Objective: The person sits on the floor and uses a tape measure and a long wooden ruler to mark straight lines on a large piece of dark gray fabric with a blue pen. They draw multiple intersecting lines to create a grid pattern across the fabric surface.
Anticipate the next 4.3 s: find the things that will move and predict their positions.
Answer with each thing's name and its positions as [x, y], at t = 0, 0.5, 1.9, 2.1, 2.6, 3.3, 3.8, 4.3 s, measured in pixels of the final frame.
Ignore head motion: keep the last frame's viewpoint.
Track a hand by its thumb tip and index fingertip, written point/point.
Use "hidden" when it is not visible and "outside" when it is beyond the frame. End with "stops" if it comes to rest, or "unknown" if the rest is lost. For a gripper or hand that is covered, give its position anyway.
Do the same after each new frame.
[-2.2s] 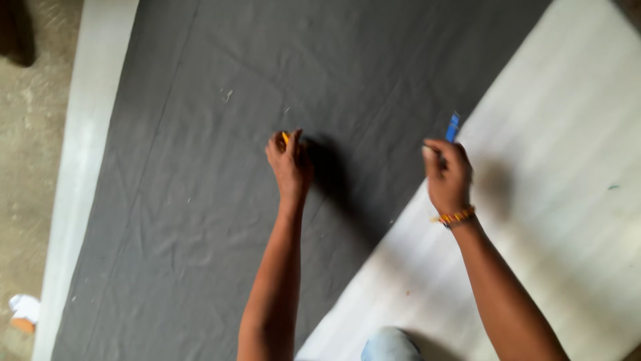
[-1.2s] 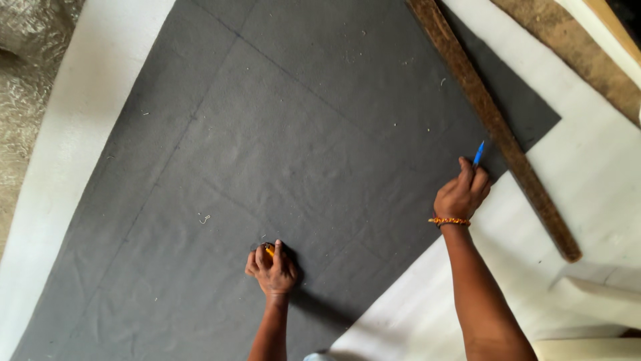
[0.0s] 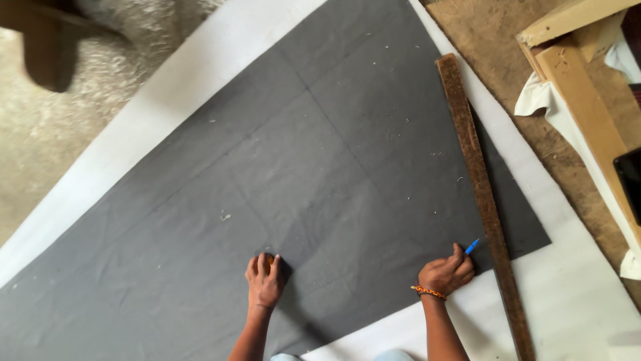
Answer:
yellow tape measure: [268, 260] [346, 295] [379, 162] [379, 163] [371, 155] [359, 152] [357, 155] [358, 158]
blue ballpoint pen: [466, 253] [467, 248] [426, 223] [428, 224] [428, 229] [437, 237] [438, 240] [442, 242]
left hand: [281, 270]/[278, 254] [349, 301]/[346, 279] [377, 165]/[381, 169] [380, 166]/[383, 169] [372, 160]/[384, 157] [362, 158]/[368, 155] [359, 163]/[366, 160] [358, 166]/[366, 162]
right hand: [451, 256]/[457, 242] [455, 254]/[457, 240] [416, 227]/[421, 224] [418, 227]/[424, 226] [417, 228]/[424, 227] [423, 231]/[428, 231] [420, 236]/[425, 235] [423, 237]/[426, 237]

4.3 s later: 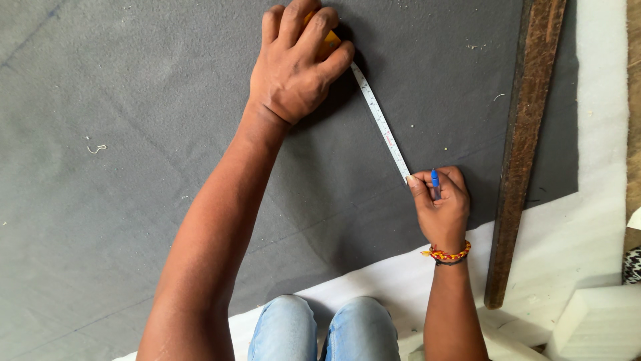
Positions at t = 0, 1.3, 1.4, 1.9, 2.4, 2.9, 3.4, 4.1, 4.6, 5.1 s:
yellow tape measure: [330, 42] [336, 46] [336, 46] [336, 46] [337, 46] [337, 47] [338, 46] [340, 48] [291, 29] [335, 147]
blue ballpoint pen: [437, 185] [422, 202] [407, 192] [388, 170] [391, 169] [386, 168] [386, 169] [465, 57] [449, 45] [440, 38]
left hand: [328, 59]/[344, 52] [340, 60]/[348, 48] [340, 58]/[349, 49] [343, 59]/[348, 51] [343, 59]/[348, 51] [345, 58]/[347, 51] [343, 59]/[345, 52] [339, 56]/[348, 49] [294, 49]/[298, 25] [332, 130]/[335, 139]
right hand: [412, 177]/[415, 177] [406, 194]/[408, 177] [390, 176]/[393, 163] [378, 146]/[380, 137] [380, 144]/[380, 136] [377, 142]/[377, 135] [376, 142]/[376, 135] [451, 43]/[459, 20] [442, 26]/[440, 10] [437, 24]/[431, 1]

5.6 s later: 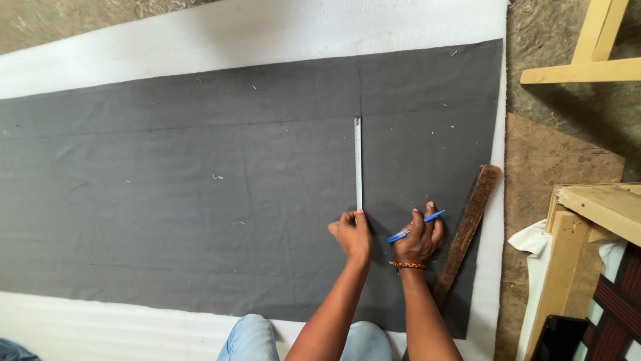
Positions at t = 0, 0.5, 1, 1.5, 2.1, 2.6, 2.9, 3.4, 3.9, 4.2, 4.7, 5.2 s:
yellow tape measure: [357, 221] [355, 218] [358, 217] [365, 217] stops
blue ballpoint pen: [416, 227] [416, 225] [417, 225] [443, 237] [411, 206] [397, 203] [397, 203] [401, 201] [401, 201] [400, 201] [399, 202] [394, 202]
left hand: [359, 209]/[358, 214] [358, 206]/[359, 214] [361, 204]/[359, 211] [368, 207]/[367, 213] stops
right hand: [418, 219]/[417, 208] [416, 219]/[417, 208] [418, 218]/[418, 209] [438, 225]/[446, 210] [396, 194]/[396, 186] [383, 189]/[383, 184] [383, 189]/[382, 183] [387, 188]/[386, 181] [386, 188]/[385, 181] stops

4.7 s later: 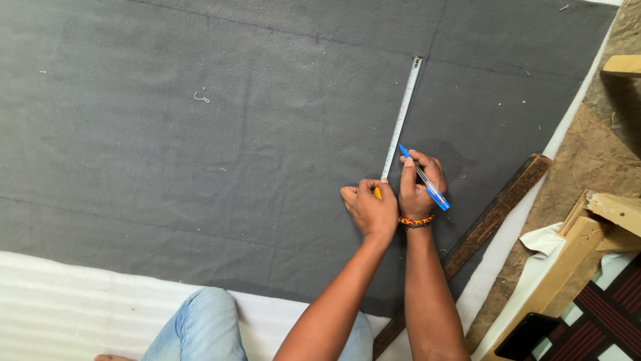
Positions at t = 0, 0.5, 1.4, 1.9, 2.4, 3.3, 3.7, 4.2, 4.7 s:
yellow tape measure: [378, 194] [374, 191] [313, 165] [276, 122] [273, 125] [275, 127] [275, 129] [273, 135] [269, 132]
blue ballpoint pen: [424, 178] [418, 177] [421, 184] [403, 190] [406, 191] [439, 222] [429, 215] stops
left hand: [385, 182]/[379, 188] [381, 180]/[376, 186] [320, 154]/[315, 156] [286, 116]/[280, 112] [283, 117]/[278, 118] [285, 119]/[280, 117] [286, 122]/[281, 121] [284, 129]/[280, 124] [279, 129]/[274, 122]
right hand: [410, 159]/[411, 151] [406, 158]/[407, 152] [413, 165]/[416, 156] [399, 171]/[404, 163] [401, 171]/[407, 163] [435, 209]/[449, 199] [423, 202]/[437, 196] [422, 203]/[430, 198] [421, 204]/[428, 199]

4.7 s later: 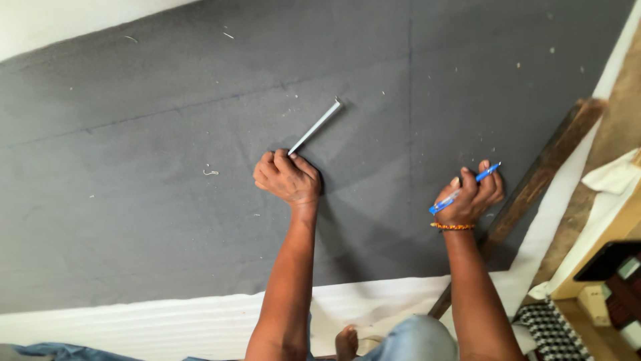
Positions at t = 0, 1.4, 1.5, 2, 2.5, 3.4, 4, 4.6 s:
yellow tape measure: [284, 163] [224, 288] [235, 287] hidden hidden hidden [348, 313] [348, 313]
blue ballpoint pen: [465, 189] [410, 254] [425, 253] [447, 292] [411, 294] [356, 315] [435, 292] [436, 279]
long wooden ruler: [505, 221] [505, 221] [505, 221] [479, 204] [445, 222] [372, 248] [376, 187] [379, 175]
left hand: [292, 155]/[285, 151] [225, 273]/[219, 270] [238, 274]/[234, 268] [347, 295]/[337, 278] [336, 293]/[341, 281] [368, 296]/[372, 270] [361, 244]/[349, 224] [360, 237]/[349, 222]
right hand: [458, 178]/[465, 170] [406, 246]/[416, 241] [419, 248]/[427, 239] [429, 286]/[454, 282] [393, 291]/[419, 281] [336, 315]/[357, 304] [425, 285]/[437, 283] [428, 271]/[437, 271]

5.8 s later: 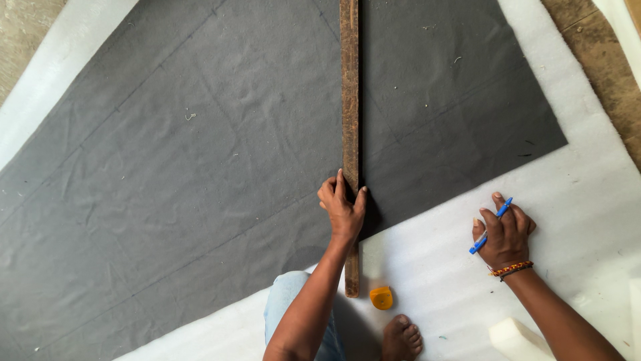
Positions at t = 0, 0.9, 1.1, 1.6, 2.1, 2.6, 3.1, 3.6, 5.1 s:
blue ballpoint pen: [492, 226] [492, 226] [492, 227] [496, 226] [498, 227] [495, 226] [496, 228] [403, 123] [390, 156]
long wooden ruler: [351, 110] [353, 107] [353, 110] [358, 108] [360, 108] [356, 110] [356, 110] [357, 98] [365, 88]
left hand: [365, 190]/[341, 171] [366, 189]/[342, 170] [366, 190]/[342, 170] [369, 191]/[344, 170] [371, 192]/[346, 171] [353, 182]/[332, 147] [352, 170]/[354, 133] [352, 160]/[356, 130] [365, 155]/[366, 128]
right hand: [476, 219]/[482, 210] [477, 220]/[482, 210] [478, 220]/[483, 211] [481, 220]/[486, 212] [483, 219]/[487, 210] [481, 220]/[485, 211] [479, 221]/[486, 211] [388, 116]/[389, 107] [376, 149]/[381, 144]

